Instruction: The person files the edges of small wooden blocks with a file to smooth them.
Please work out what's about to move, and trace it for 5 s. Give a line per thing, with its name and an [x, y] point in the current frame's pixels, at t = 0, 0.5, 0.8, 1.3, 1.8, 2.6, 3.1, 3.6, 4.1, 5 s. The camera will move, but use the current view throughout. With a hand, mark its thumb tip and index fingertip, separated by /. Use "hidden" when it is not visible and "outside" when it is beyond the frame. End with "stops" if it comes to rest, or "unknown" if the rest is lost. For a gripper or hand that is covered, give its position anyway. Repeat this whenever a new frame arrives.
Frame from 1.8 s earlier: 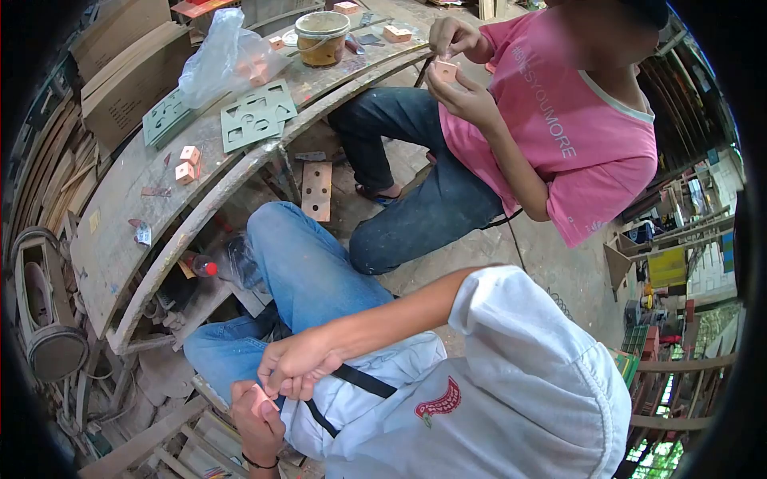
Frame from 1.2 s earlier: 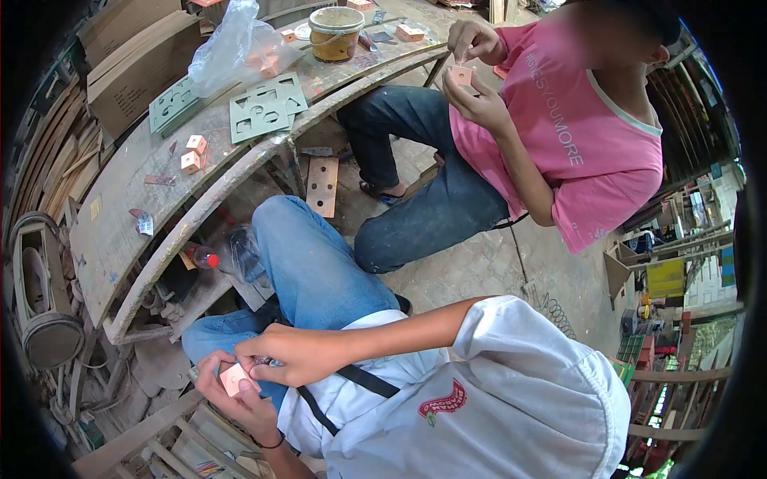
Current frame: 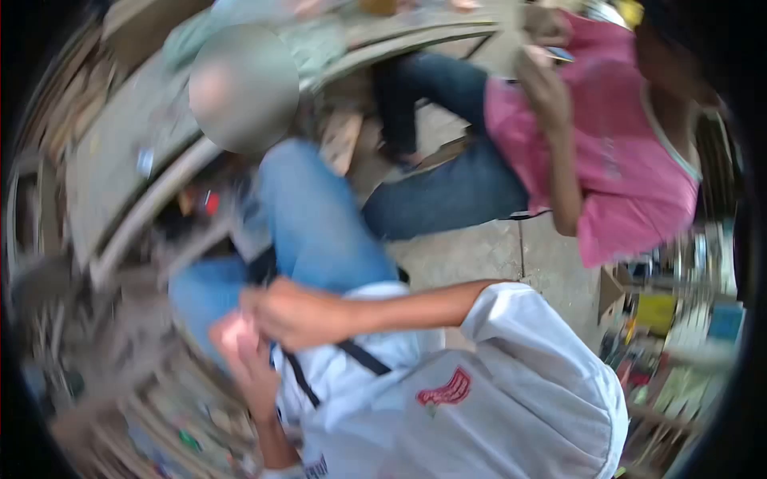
small wooden cube with holes: [238, 333] [229, 329] [226, 323] [239, 333] [244, 335] [251, 334] [250, 336] [248, 339] [250, 340] [249, 358]
folded black and tan sandpaper: [270, 385] [260, 379] [253, 375] [263, 383] [272, 372] [271, 368] [270, 366] [275, 372] [273, 370] [263, 380]
left hand: [238, 343]/[238, 326] [243, 328]/[213, 308] [211, 320]/[225, 301] [212, 318]/[239, 319] [218, 325]/[240, 328] [257, 334]/[248, 318] [223, 326]/[241, 316] [218, 329]/[242, 321] [220, 335]/[245, 324] [244, 338]/[240, 326]
right hand: [258, 323]/[258, 317] [240, 324]/[254, 326] [237, 313]/[241, 305] [256, 337]/[244, 322] [256, 332]/[253, 326] [272, 330]/[284, 335] [266, 327]/[265, 323] [264, 322]/[263, 317] [259, 334]/[261, 332] [262, 332]/[258, 321]

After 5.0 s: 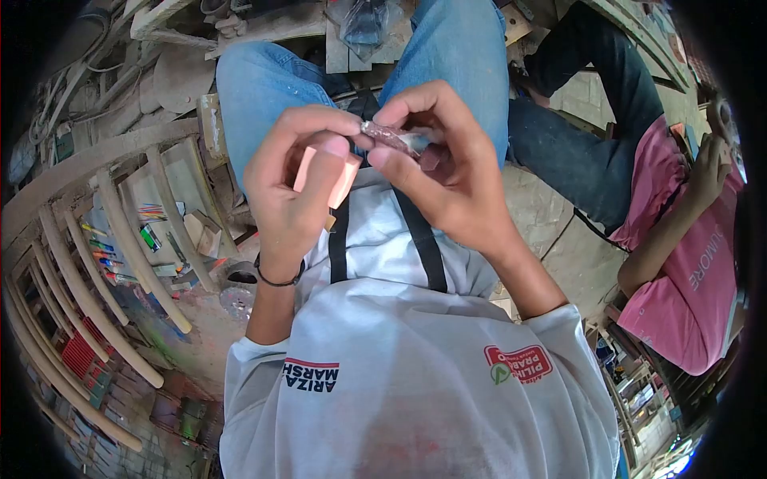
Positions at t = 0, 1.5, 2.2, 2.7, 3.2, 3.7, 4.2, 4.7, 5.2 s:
small wooden cube with holes: [328, 175] [346, 172] [343, 158] [343, 160] [353, 157] [334, 140] [326, 147] stops
rolled reddish sandpaper file: [391, 138] [368, 129] [376, 126] [373, 126] [372, 120] [373, 147] [348, 146] hidden hidden
folded black and tan sandpaper: [331, 222] [350, 223] [341, 216] [340, 219] [343, 208] [340, 206] [348, 187] [346, 183] [325, 216]
left hand: [343, 140]/[349, 120] [352, 144]/[349, 138] [368, 132]/[366, 130] [366, 136]/[361, 142] [357, 124]/[366, 129] [306, 106]/[342, 117] [297, 124]/[317, 122] [295, 120]/[315, 117] [313, 118]/[326, 132]
right hand: [379, 149]/[385, 129] [383, 146]/[377, 126] [390, 133]/[382, 121] [382, 138]/[384, 127] [383, 133]/[380, 115] [368, 153]/[363, 142] [362, 148]/[362, 153] [350, 144]/[351, 151] [345, 164]/[341, 151]

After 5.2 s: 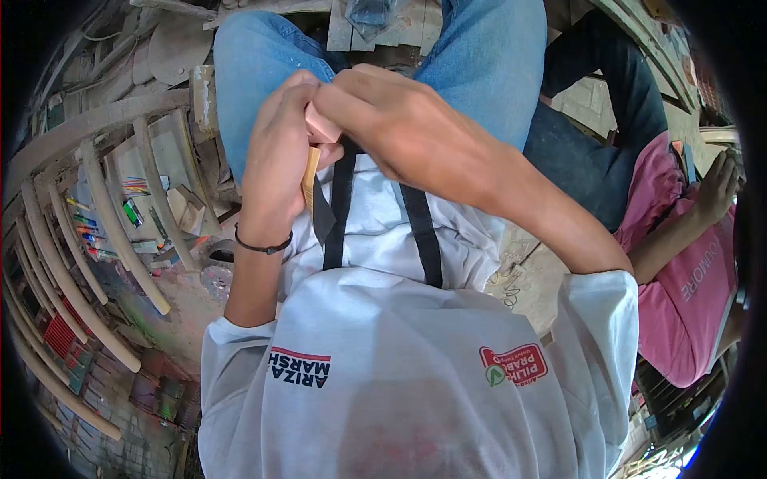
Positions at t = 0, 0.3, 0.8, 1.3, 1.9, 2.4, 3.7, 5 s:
small wooden cube with holes: [320, 122] [313, 106] [311, 105] [315, 111] [325, 121] [304, 110] [290, 130] [309, 129]
folded black and tan sandpaper: [316, 198] [327, 182] [320, 183] [326, 188] [312, 193] [299, 199] [308, 194] [285, 239]
left hand: [313, 89]/[326, 105] [285, 79]/[305, 93] [284, 74]/[306, 95] [298, 87]/[320, 101] [306, 99]/[320, 99] [288, 73]/[317, 83] [284, 110]/[292, 112] [310, 130]/[317, 112]
right hand: [345, 141]/[342, 126] [339, 113]/[352, 107] [334, 114]/[346, 114] [339, 125]/[344, 122] [334, 114]/[368, 150] [345, 120]/[342, 115] [321, 126]/[331, 137] [364, 135]/[363, 125]

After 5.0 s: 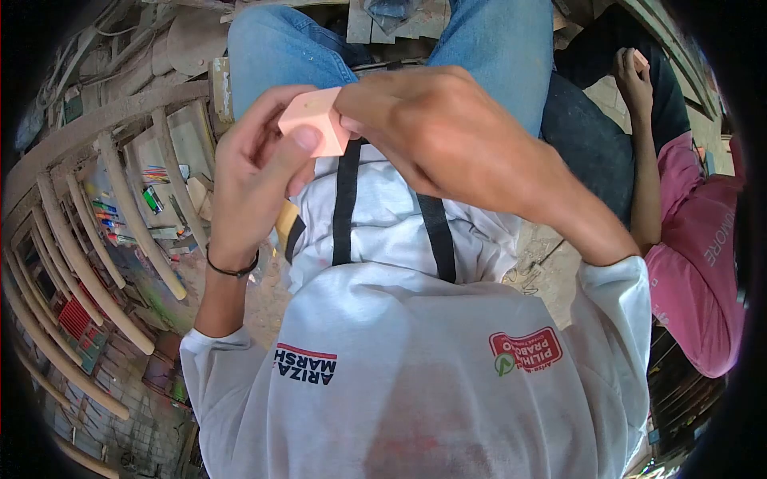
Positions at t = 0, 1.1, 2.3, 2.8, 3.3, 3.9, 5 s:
small wooden cube with holes: [315, 122] [311, 109] [309, 78] [316, 98] [312, 98] [271, 127] [289, 98]
rolled reddish sandpaper file: hidden hidden hidden hidden [370, 90] [407, 60] [319, 91]
folded black and tan sandpaper: [290, 230] [267, 223] [293, 208] [288, 223] [286, 218] [231, 238] [259, 204]
left hand: [314, 124]/[325, 105] [297, 112]/[316, 83] [270, 69]/[279, 42] [297, 99]/[318, 70] [290, 112]/[307, 64] [221, 155]/[299, 66] [294, 127]/[282, 63]
right hand: [370, 128]/[369, 119] [367, 121]/[359, 100] [363, 93]/[362, 79] [386, 96]/[390, 80] [383, 100]/[385, 86] [421, 64]/[425, 70] [358, 106]/[334, 84]

